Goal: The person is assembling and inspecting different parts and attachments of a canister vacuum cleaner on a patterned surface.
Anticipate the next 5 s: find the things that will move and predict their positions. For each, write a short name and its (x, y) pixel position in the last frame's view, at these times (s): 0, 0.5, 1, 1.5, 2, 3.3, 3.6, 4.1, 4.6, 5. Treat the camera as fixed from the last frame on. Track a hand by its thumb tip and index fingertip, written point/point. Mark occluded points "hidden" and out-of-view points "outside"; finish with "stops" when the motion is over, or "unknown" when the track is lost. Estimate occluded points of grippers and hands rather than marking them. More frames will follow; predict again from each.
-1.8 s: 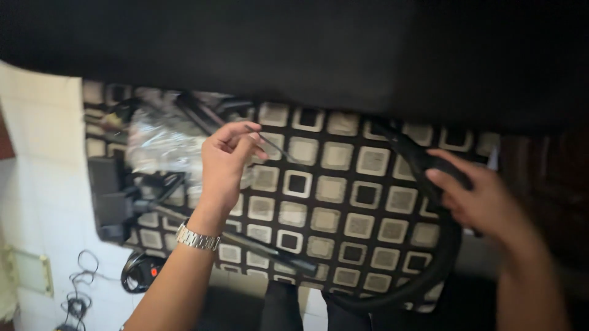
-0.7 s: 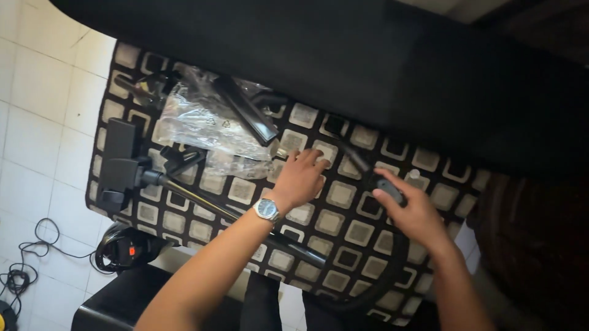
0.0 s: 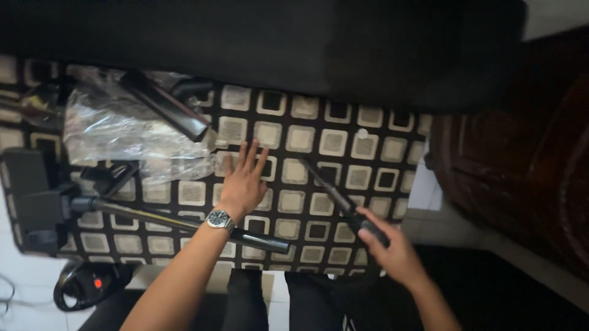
black vacuum hose with handle and crevice nozzle: (366, 228) (371, 258) (380, 252) (391, 195) (357, 187) (284, 259) (280, 264) (315, 281) (326, 269) (314, 245)
black and clear dust canister: (48, 104) (48, 104) (48, 104) (48, 104) (48, 104) (48, 104) (48, 104) (48, 104) (101, 148) (118, 164)
large clear plastic bag: (124, 129) (124, 129) (124, 129) (124, 129) (124, 129) (124, 129) (124, 129) (124, 129) (175, 148) (210, 173)
long flat black attachment: (166, 106) (166, 106) (166, 106) (166, 106) (166, 106) (166, 106) (166, 106) (166, 106) (188, 131) (207, 151)
bent black tube attachment: (191, 87) (191, 87) (191, 87) (191, 87) (191, 87) (191, 87) (191, 87) (191, 87) (191, 87) (203, 122)
small clear plastic bag: (177, 170) (177, 170) (177, 170) (177, 170) (177, 170) (177, 170) (177, 170) (177, 170) (177, 170) (226, 188)
left hand: (263, 183)/(265, 145) (317, 148)/(318, 133) (326, 130)/(350, 134) (305, 112)/(310, 105) (260, 127)/(257, 114) (162, 257)/(160, 246) (174, 243)/(174, 233) (182, 223)/(172, 202) (161, 160)/(170, 117) (187, 186)/(198, 147)
right hand: (361, 234)/(359, 211) (368, 266)/(364, 243) (388, 263)/(376, 237) (388, 198)/(388, 179) (346, 188)/(352, 164) (280, 256)/(287, 244) (275, 267)/(282, 254) (298, 283)/(320, 264) (313, 252)/(340, 255) (296, 232)/(329, 232)

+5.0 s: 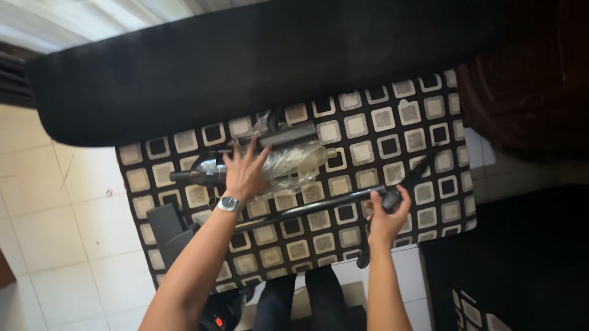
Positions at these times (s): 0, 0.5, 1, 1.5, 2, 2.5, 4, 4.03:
black vacuum hose with handle and crevice nozzle: (391, 200) (381, 177) (430, 174) (346, 140) (336, 144) (279, 125) (297, 97) (300, 96)
black and clear dust canister: (212, 171) (234, 163) (271, 179) (270, 162) stops
large clear plastic bag: (287, 160) (308, 169) (324, 179) (312, 162) stops
long flat black attachment: (287, 137) (319, 151) (339, 152) (324, 143) stops
bent black tube attachment: (274, 120) (302, 129) (341, 112) stops
small clear plastic bag: (293, 182) (294, 189) (296, 198) (298, 207) stops
left hand: (265, 181)/(271, 144) (274, 180)/(307, 151) (306, 155)/(307, 125) (266, 142)/(254, 105) (265, 139)/(261, 106) (256, 124)/(256, 106) (266, 140)/(253, 105) (267, 140)/(253, 105)
right hand: (373, 192)/(400, 187) (362, 169)/(387, 164) (419, 172)/(444, 161) (336, 150)/(344, 117) (330, 168)/(348, 128) (271, 132)/(277, 107) (280, 102)/(297, 99) (281, 103)/(298, 102)

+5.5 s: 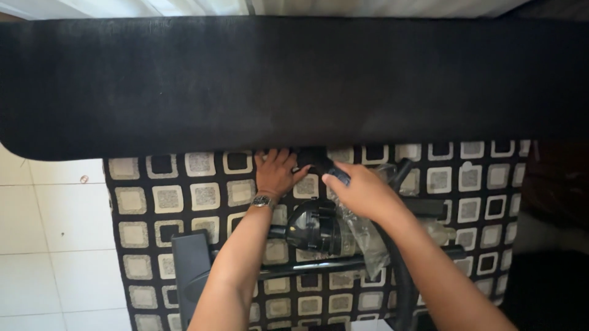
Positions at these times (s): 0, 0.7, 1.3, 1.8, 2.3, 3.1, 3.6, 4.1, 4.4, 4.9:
black vacuum hose with handle and crevice nozzle: (337, 175) (364, 172) (363, 173) (341, 167) (338, 168) (346, 162) (366, 183) (324, 163) (317, 165) (333, 165)
left hand: (306, 167)/(291, 156) (305, 168)/(291, 158) (307, 179)/(288, 148) (299, 190)/(287, 150) (299, 191)/(288, 154) (300, 191)/(287, 153) (271, 211)/(273, 155) (269, 191)/(266, 154) (269, 194)/(264, 157) (276, 175)/(259, 151)
right hand: (323, 176)/(335, 162) (348, 174)/(359, 162) (347, 176)/(355, 160) (324, 168)/(328, 157) (322, 167)/(327, 159) (336, 165)/(348, 150) (348, 183)/(358, 166) (313, 165)/(322, 155) (302, 164)/(313, 170) (317, 172)/(323, 155)

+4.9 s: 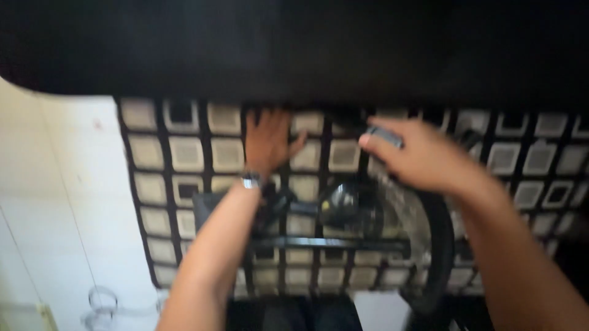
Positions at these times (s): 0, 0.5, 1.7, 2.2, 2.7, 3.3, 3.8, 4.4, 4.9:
black vacuum hose with handle and crevice nozzle: (384, 137) (380, 147) (376, 146) (413, 148) (386, 137) (370, 130) (386, 128) (392, 148) (344, 136)
left hand: (308, 140)/(291, 112) (309, 136)/(294, 126) (306, 132)/(291, 121) (308, 130)/(294, 121) (307, 130)/(294, 118) (307, 116)/(290, 105) (316, 113)/(292, 92) (299, 172)/(282, 111) (299, 158)/(284, 115)
right hand: (364, 144)/(372, 123) (356, 145)/(367, 127) (350, 151)/(362, 130) (388, 153)/(401, 134) (368, 141)/(385, 120) (356, 134)/(365, 140) (369, 135)/(371, 141) (377, 156)/(388, 129) (332, 144)/(345, 119)

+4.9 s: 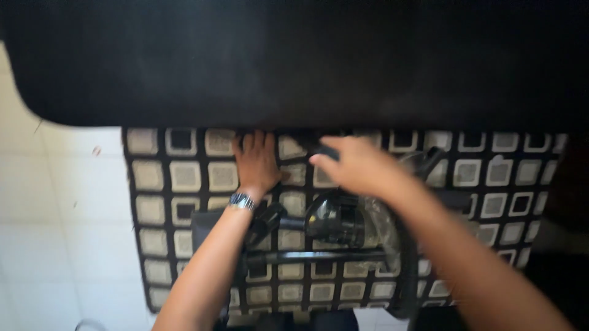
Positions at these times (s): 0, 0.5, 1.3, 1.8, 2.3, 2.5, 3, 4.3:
black vacuum hose with handle and crevice nozzle: (326, 152) (333, 150) (360, 140) (401, 148) (408, 146) (375, 139) (325, 149) (334, 147)
left hand: (289, 174)/(274, 134) (289, 172)/(274, 134) (294, 176)/(274, 126) (291, 174)/(268, 127) (288, 173)/(269, 130) (287, 172)/(269, 131) (291, 169)/(271, 128) (272, 155)/(264, 137)
right hand: (315, 159)/(327, 137) (318, 154)/(325, 132) (344, 148)/(343, 131) (411, 152)/(390, 138) (424, 143)/(393, 138) (376, 146)/(370, 133) (311, 156)/(318, 135) (323, 153)/(338, 136)

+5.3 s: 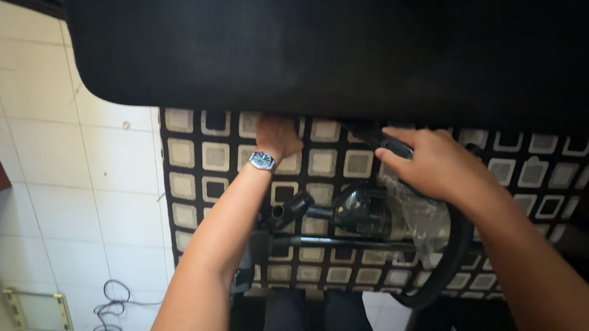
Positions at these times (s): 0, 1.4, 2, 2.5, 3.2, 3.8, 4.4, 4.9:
black vacuum hose with handle and crevice nozzle: (396, 146) (324, 133) (382, 156) (410, 175) (317, 132) (343, 132) (396, 144) (331, 134)
left hand: (293, 145)/(290, 125) (278, 145)/(258, 119) (280, 148)/(260, 115) (276, 145)/(268, 117) (274, 144)/(265, 116) (273, 146)/(263, 119) stops
right hand: (380, 153)/(393, 132) (311, 138)/(321, 123) (365, 166)/(369, 144) (400, 193)/(399, 164) (302, 135)/(318, 123) (326, 133)/(327, 121) (374, 147)/(375, 136) (324, 138)/(336, 127)

